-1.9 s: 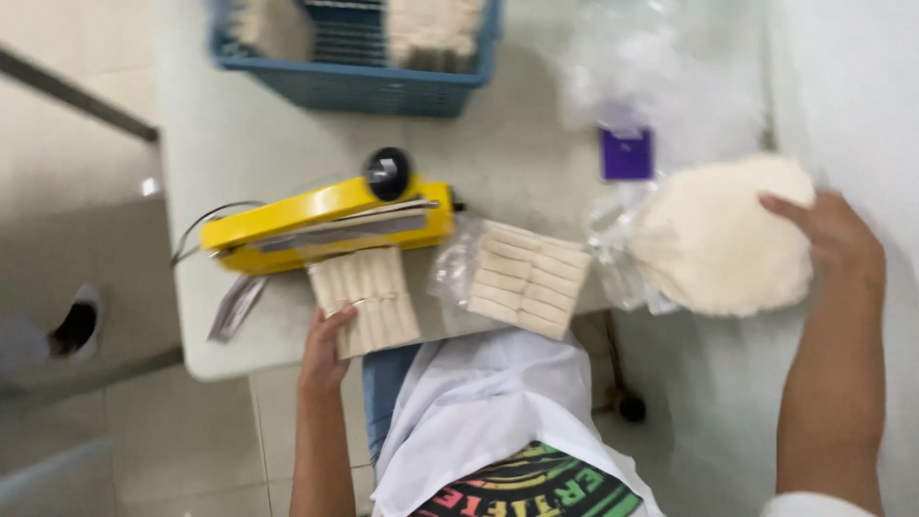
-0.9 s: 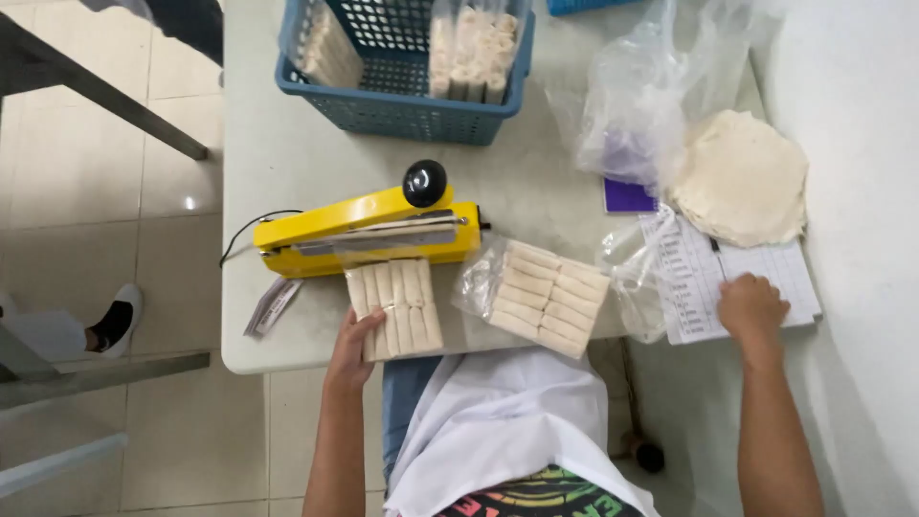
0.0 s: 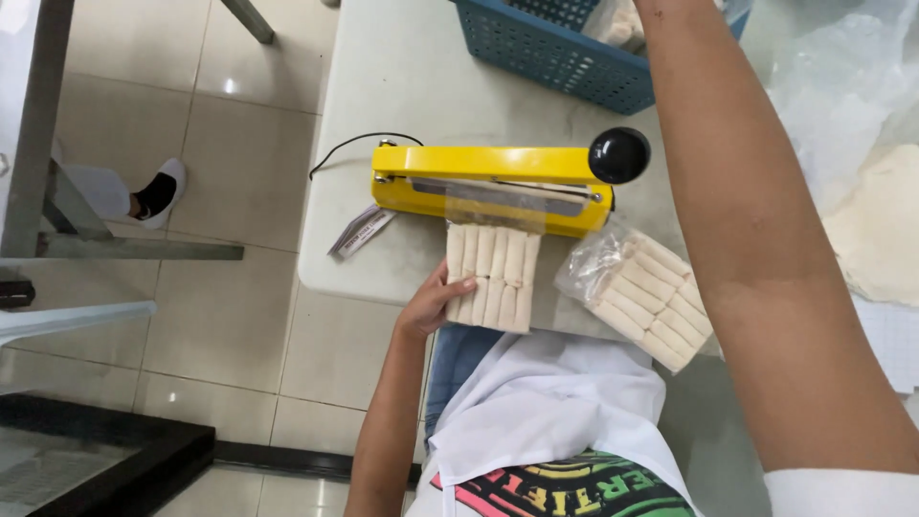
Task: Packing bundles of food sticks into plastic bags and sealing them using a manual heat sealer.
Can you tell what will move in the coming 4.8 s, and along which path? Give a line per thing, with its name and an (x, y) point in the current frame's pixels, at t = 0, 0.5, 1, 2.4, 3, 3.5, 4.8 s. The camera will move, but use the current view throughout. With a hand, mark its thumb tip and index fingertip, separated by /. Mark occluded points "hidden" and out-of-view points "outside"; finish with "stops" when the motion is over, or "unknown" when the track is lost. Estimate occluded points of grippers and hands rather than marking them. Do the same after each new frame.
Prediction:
plastic bag of food sticks: (491, 273) (493, 281) (485, 278) (496, 298) (499, 299) (532, 299) (533, 297)
single printed paper label: hidden hidden hidden (434, 259) (496, 290) (531, 288) (542, 286)
left hand: (477, 282)/(471, 248) (477, 291)/(479, 255) (465, 293)/(473, 258) (406, 269)/(412, 266) (456, 297)/(461, 308) (529, 294)/(525, 289) (523, 295)/(534, 292)

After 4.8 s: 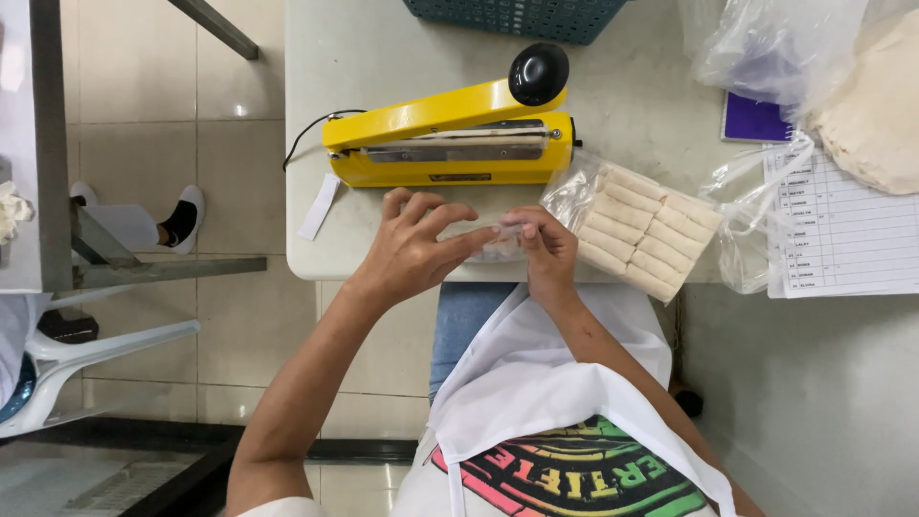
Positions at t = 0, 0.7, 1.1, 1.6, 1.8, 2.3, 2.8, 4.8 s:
plastic bag of food sticks: (495, 243) (492, 251) (493, 241) (492, 222) (486, 220) (481, 225) (472, 214) (591, 269)
single printed paper label: (503, 230) (488, 240) (497, 226) (473, 150) (466, 146) (465, 156) (463, 151) hidden
left hand: (483, 242)/(492, 236) (446, 246)/(436, 241) (479, 261)/(473, 218) (457, 183)/(460, 182) (447, 184)/(453, 176) (455, 184)/(454, 177) (457, 178)/(454, 173) (623, 166)/(612, 200)
right hand: (528, 221)/(505, 218) (538, 217)/(511, 226) (544, 191)/(521, 205) (554, 63)/(550, 78) (509, 52)/(521, 71) (532, 94)/(539, 117) (529, 87)/(539, 109) (763, 254)/(749, 244)

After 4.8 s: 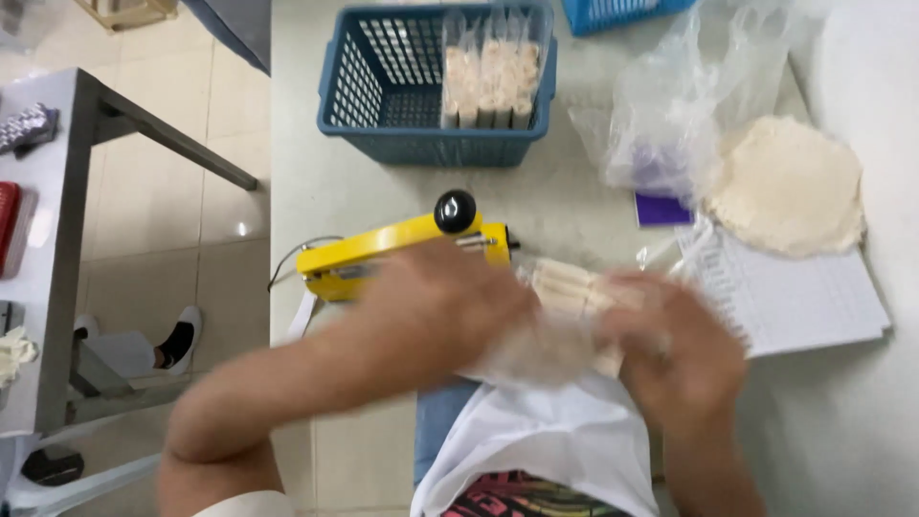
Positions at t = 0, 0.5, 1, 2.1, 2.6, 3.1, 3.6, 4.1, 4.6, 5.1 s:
plastic bag of food sticks: (546, 349) (358, 58) hidden (354, 95) stops
plastic bag of food sticks: (572, 294) (572, 294) (572, 294) (572, 294) (561, 309) (542, 339) (443, 335) (438, 345) stops
left hand: (500, 276)/(497, 302) (322, 27)/(323, 37) unknown
right hand: (621, 330)/(615, 322) (794, 408)/(785, 406) (727, 351)/(723, 340) (600, 295)/(599, 269) (552, 266)/(562, 259) (594, 288)/(598, 298) (498, 315)/(501, 307) (480, 325)/(475, 316) (475, 333)/(467, 323) (483, 330)/(481, 324)

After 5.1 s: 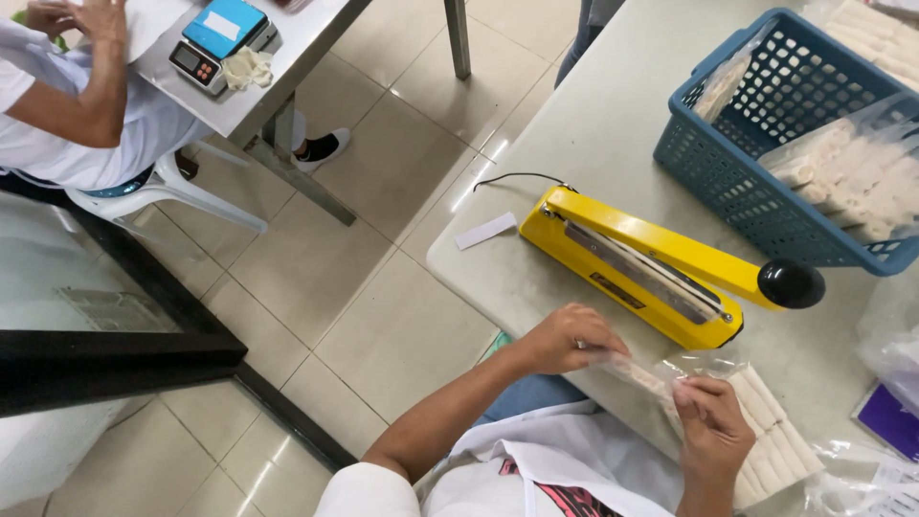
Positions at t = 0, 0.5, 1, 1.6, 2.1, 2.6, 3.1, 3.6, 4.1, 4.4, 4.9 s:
plastic bag of food sticks: (642, 378) (643, 366) (646, 374) (651, 405) (623, 318) (619, 300) (624, 302) (623, 301) (625, 334) (623, 352) (643, 356)
left hand: (618, 359)/(628, 357) (615, 369)/(627, 345) (612, 337)/(623, 342) (644, 396)/(646, 357) (617, 302)/(613, 278) (611, 290)/(608, 265) (615, 290)/(613, 275) (615, 289)/(612, 283) (601, 337)/(608, 310) (598, 362)/(608, 335) (485, 240)/(480, 236)
right hand: (676, 391)/(680, 386) (647, 386)/(655, 369) (667, 371)/(664, 368) (728, 359)/(723, 366) (758, 260)/(752, 274) (731, 273)/(745, 297) (775, 272)/(747, 290) (778, 279)/(749, 293) (734, 335)/(731, 344) (668, 364)/(669, 363) (673, 374)/(668, 373)

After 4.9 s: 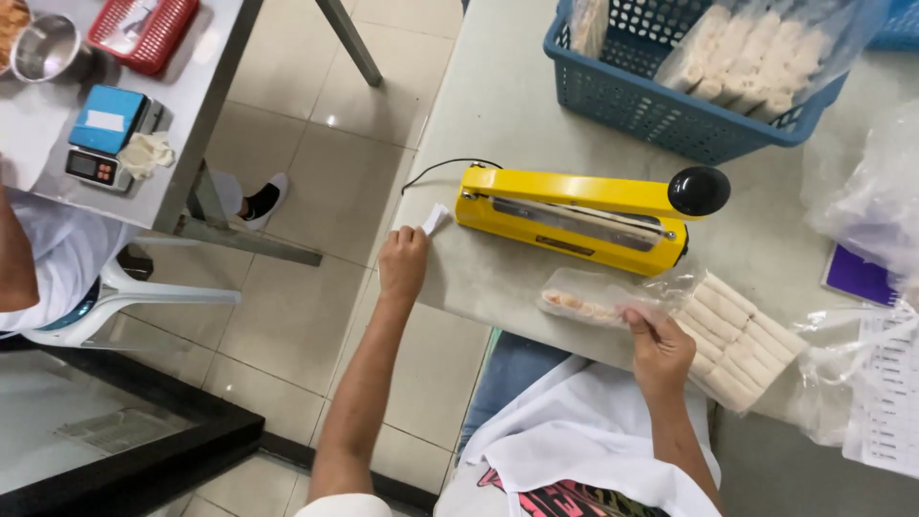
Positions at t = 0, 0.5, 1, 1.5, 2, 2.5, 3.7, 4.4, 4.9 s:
bunch of paper label strips: (432, 221) (432, 222) (442, 281) (429, 248) (427, 240) (433, 241) (440, 232) stops
left hand: (426, 239)/(419, 237) (421, 238)/(418, 234) (440, 311)/(430, 275) (421, 257)/(419, 248) (425, 257)/(419, 245) (422, 249)/(418, 243) (434, 251)/(426, 239) (429, 246)/(418, 234) (427, 246)/(418, 229)

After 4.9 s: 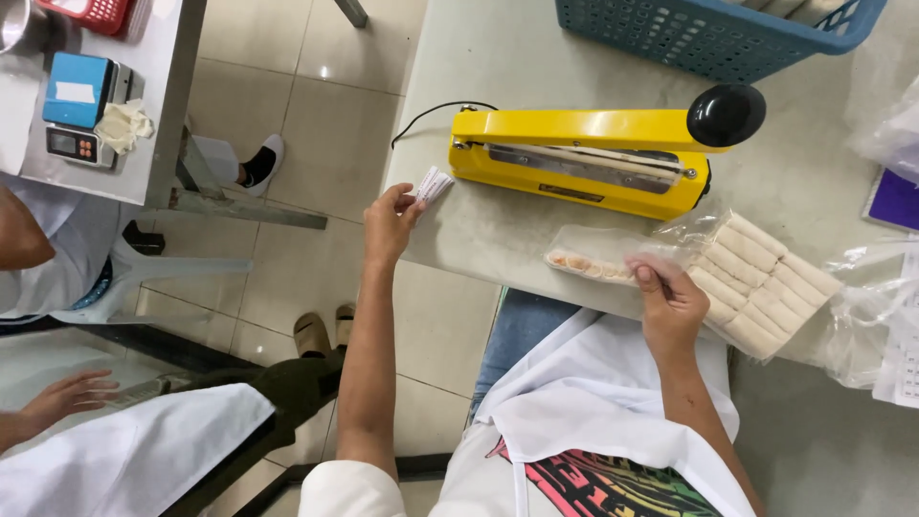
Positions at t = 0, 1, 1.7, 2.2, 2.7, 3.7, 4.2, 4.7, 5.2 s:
left hand: (422, 207)/(411, 188) (427, 197)/(416, 187) (422, 202)/(412, 187) (425, 201)/(419, 200) (421, 197)/(415, 193) (407, 182)/(408, 181) (415, 190)/(410, 182) (421, 184)/(421, 183) (423, 209)/(414, 196)

